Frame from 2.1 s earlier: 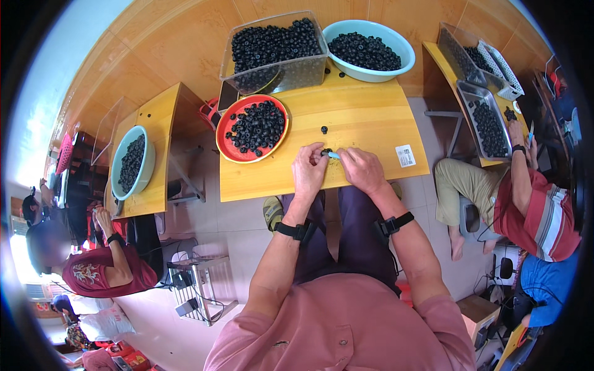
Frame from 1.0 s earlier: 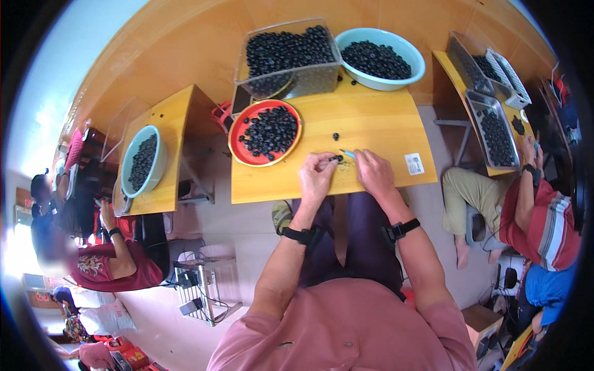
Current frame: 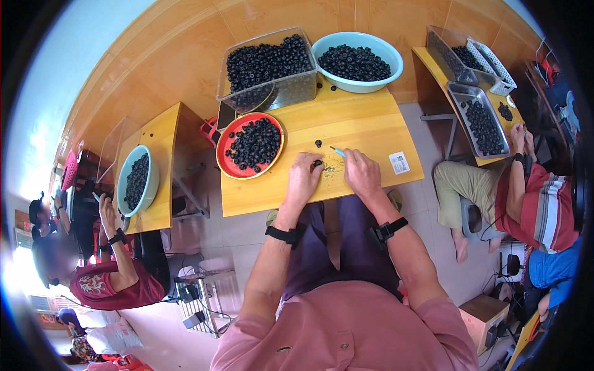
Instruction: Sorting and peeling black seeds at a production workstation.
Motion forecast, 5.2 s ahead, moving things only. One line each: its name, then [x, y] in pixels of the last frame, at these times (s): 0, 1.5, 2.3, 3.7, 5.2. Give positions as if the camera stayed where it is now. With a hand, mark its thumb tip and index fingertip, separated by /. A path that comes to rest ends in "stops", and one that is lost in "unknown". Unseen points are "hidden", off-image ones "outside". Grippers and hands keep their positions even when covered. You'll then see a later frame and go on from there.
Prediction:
small light-blue knife: [340, 152] [334, 159] [340, 150] [331, 164] [340, 149]
black seed: [318, 143] [318, 143] hidden [323, 162] hidden
left hand: [321, 167]/[321, 158] [322, 165]/[313, 156] [317, 139]/[312, 130] [324, 165]/[319, 153] [299, 160]/[298, 152]

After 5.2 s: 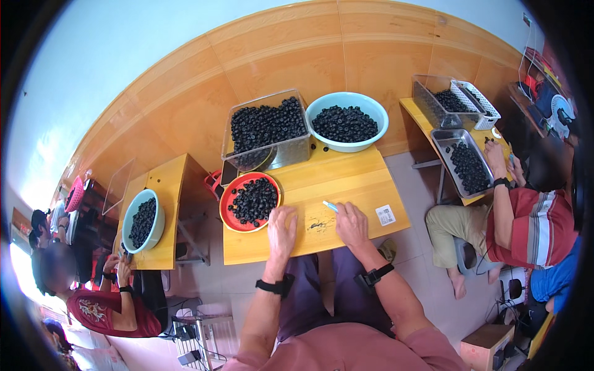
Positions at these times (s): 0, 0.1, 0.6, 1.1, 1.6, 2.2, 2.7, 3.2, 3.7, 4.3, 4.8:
red floral round tray: [250, 201] [250, 201] [250, 201] [250, 201] [250, 201] [250, 201] [250, 201] [250, 201] [241, 227] [261, 287] [290, 295]
small light-blue knife: [331, 206] [331, 204] [385, 187] [395, 184] [368, 132] [354, 128] [364, 136] stops
batch of black seeds: [254, 200] [254, 200] [254, 200] [254, 200] [254, 200] [254, 200] [254, 200] [254, 200] [246, 225] [266, 285] [295, 293]
left hand: [294, 217]/[292, 209] [295, 226]/[293, 220] [272, 229]/[271, 226] [275, 228]/[275, 226] [275, 232]/[275, 231] [274, 230]/[274, 228] [276, 230]/[278, 229] [230, 226]/[213, 233] [224, 240]/[223, 240] [238, 299]/[239, 291] [269, 304]/[269, 295]
right hand: [341, 212]/[340, 208] [342, 211]/[340, 207] [388, 196]/[388, 187] [399, 194]/[401, 188] [380, 134]/[377, 133] [360, 125]/[360, 120] outside outside [383, 225]/[391, 201] [320, 237]/[330, 208] [344, 204]/[356, 180]

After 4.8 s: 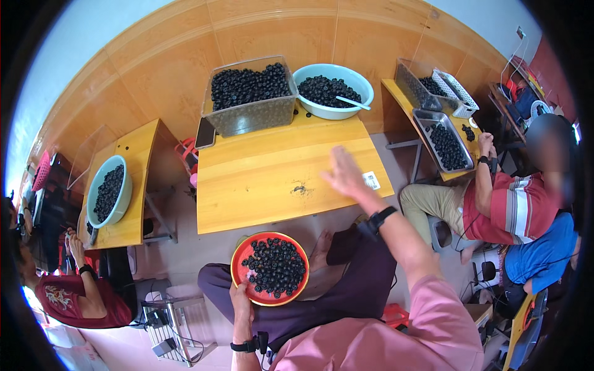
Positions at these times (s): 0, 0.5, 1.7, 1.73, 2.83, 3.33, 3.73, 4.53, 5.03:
red floral round tray: [270, 268] [281, 246] [277, 242] [276, 243] [273, 248] [228, 246] [222, 250] [221, 240] [223, 238]
batch of black seeds: [276, 266] [288, 246] [284, 242] [283, 242] [280, 246] [236, 246] [230, 248] [231, 243] [234, 243]
left hand: [246, 282]/[245, 271] [261, 260]/[258, 249] [258, 257]/[253, 244] [258, 256]/[253, 244] [258, 262]/[252, 250] [226, 264]/[217, 254] [220, 270]/[210, 261] [218, 259]/[210, 251] [220, 258]/[213, 250]
right hand: [324, 173]/[336, 149] [336, 137]/[352, 122] [300, 166]/[308, 142] [305, 158]/[314, 135] [280, 217]/[276, 187] [229, 238]/[223, 202] [243, 205]/[241, 178] [271, 148]/[285, 127] [229, 176]/[232, 150]

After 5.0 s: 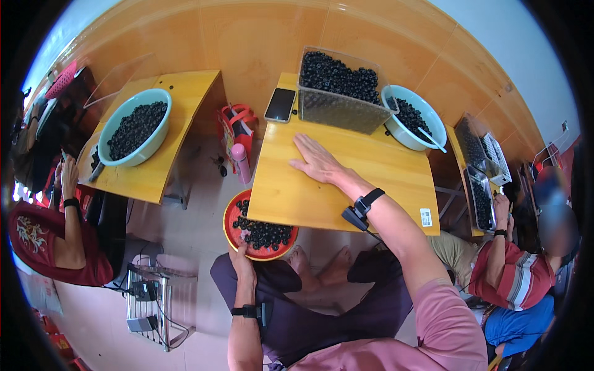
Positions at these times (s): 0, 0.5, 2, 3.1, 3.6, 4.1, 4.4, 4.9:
red floral round tray: [261, 224] [255, 225] [224, 266] [392, 79] [421, 78] [413, 64] [316, 164] [313, 186]
batch of black seeds: [265, 231] hidden [225, 261] [397, 83] [412, 105] hidden hidden hidden
left hand: [244, 243]/[236, 231] [243, 244]/[234, 229] [207, 295]/[200, 277] [377, 66]/[376, 66] [405, 81]/[406, 67] [388, 66]/[388, 47] [291, 178]/[282, 156] [283, 191]/[265, 181]
right hand: [293, 160]/[302, 133] [248, 260]/[238, 222] [466, 221]/[442, 201] [409, 207]/[427, 200] [412, 214]/[429, 205] [414, 212]/[429, 204] [404, 197]/[416, 181] [365, 138]/[371, 121]

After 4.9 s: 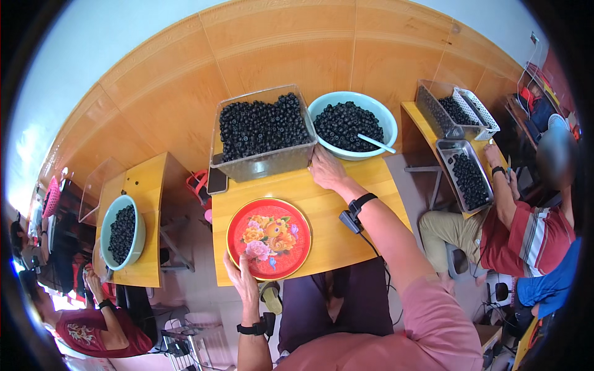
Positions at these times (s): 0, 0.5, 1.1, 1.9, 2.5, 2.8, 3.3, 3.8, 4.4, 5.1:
red floral round tray: [268, 238] [271, 234] [270, 230] [255, 229] [264, 230] [272, 230] [277, 228] [278, 182] [273, 97] [291, 109]
black seed: [327, 154] [327, 154] [327, 154] [338, 201] [334, 200] [332, 198] hidden hidden hidden hidden
left hand: [241, 254]/[227, 247] [242, 250]/[230, 245] [239, 250]/[227, 242] [228, 244]/[216, 239] [235, 247]/[221, 236] [241, 244]/[229, 235] [247, 243]/[240, 235] [243, 205]/[236, 196] [227, 153]/[211, 142] [228, 156]/[220, 141]
right hand: [311, 166]/[311, 146] [320, 218]/[326, 191] [331, 202]/[332, 187] [336, 203]/[338, 192] [333, 202]/[334, 196] [330, 199]/[333, 194] [275, 134]/[284, 114] [306, 178]/[306, 181] [294, 91]/[296, 88] [302, 107]/[300, 110]

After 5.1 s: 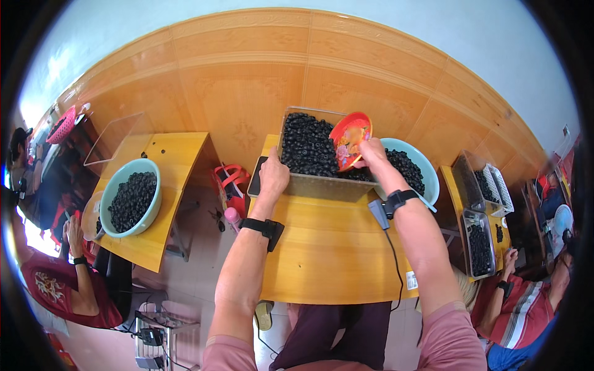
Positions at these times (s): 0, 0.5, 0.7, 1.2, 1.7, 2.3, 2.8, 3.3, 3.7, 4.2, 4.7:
red floral round tray: [350, 141] [337, 149] [339, 150] [333, 150] [341, 144] [360, 163] [333, 246] [318, 238] [322, 229] [322, 220] [336, 222]
batch of black seeds: hidden hidden hidden [316, 144] [323, 138] [345, 156] [320, 236] [314, 227] [327, 222] [335, 225] [339, 233]
left hand: [278, 165]/[273, 147] [270, 166]/[266, 148] [274, 164]/[270, 147] [275, 164]/[270, 147] [273, 164]/[267, 148] [271, 163]/[261, 147] [310, 264]/[302, 248] [288, 239]/[289, 226] [297, 222]/[293, 202] [310, 193]/[301, 175] [336, 193]/[334, 171]
right hand: [362, 143]/[357, 145] [346, 150]/[342, 147] [349, 149]/[345, 146] [346, 149]/[340, 147] [358, 158]/[353, 154] [378, 179]/[372, 176] [346, 265]/[340, 260] [368, 207]/[357, 207] [348, 209]/[342, 204] stops

